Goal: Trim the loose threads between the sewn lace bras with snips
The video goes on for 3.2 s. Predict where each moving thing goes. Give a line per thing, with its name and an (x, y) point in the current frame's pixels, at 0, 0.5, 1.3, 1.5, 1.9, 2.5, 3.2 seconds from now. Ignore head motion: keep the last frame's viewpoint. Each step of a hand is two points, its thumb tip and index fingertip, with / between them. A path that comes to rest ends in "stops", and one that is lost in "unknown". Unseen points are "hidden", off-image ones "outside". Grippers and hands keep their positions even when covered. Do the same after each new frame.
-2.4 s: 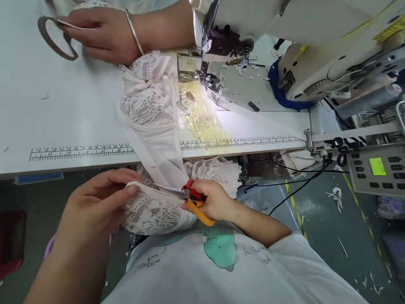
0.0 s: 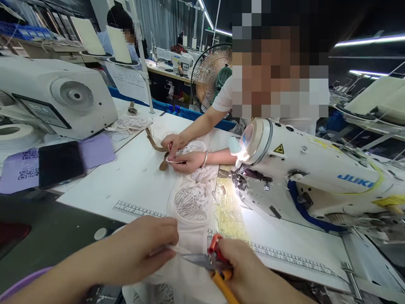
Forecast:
red and orange handled snips: (214, 263) (220, 222) (226, 213) (225, 212) (224, 208) stops
pale pink lace bra: (177, 283) (171, 225) (173, 219) (177, 218) (175, 219) (174, 221) (176, 217)
left hand: (170, 249)/(166, 258) (177, 203)/(169, 207) (173, 203)/(167, 205) (173, 203)/(166, 206) (170, 202)/(168, 207) (174, 205)/(167, 207) (179, 202)/(168, 206)
right hand: (211, 272)/(216, 274) (226, 223)/(230, 222) (219, 214)/(227, 221) (221, 215)/(229, 219) (225, 214)/(232, 213) stops

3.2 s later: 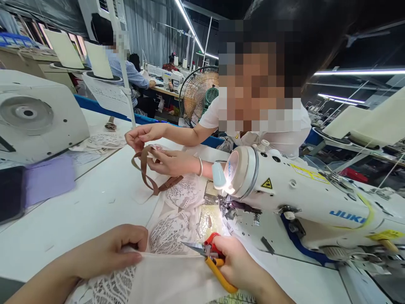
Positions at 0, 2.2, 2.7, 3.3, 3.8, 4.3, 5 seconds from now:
red and orange handled snips: (209, 251) outside outside outside (222, 254) (217, 254) (217, 252)
pale pink lace bra: (144, 280) outside outside outside (135, 286) (132, 282) (129, 283)
right hand: (214, 263)/(220, 262) outside outside outside (225, 256)/(230, 261) (220, 256)/(225, 263) (218, 254)/(226, 263)

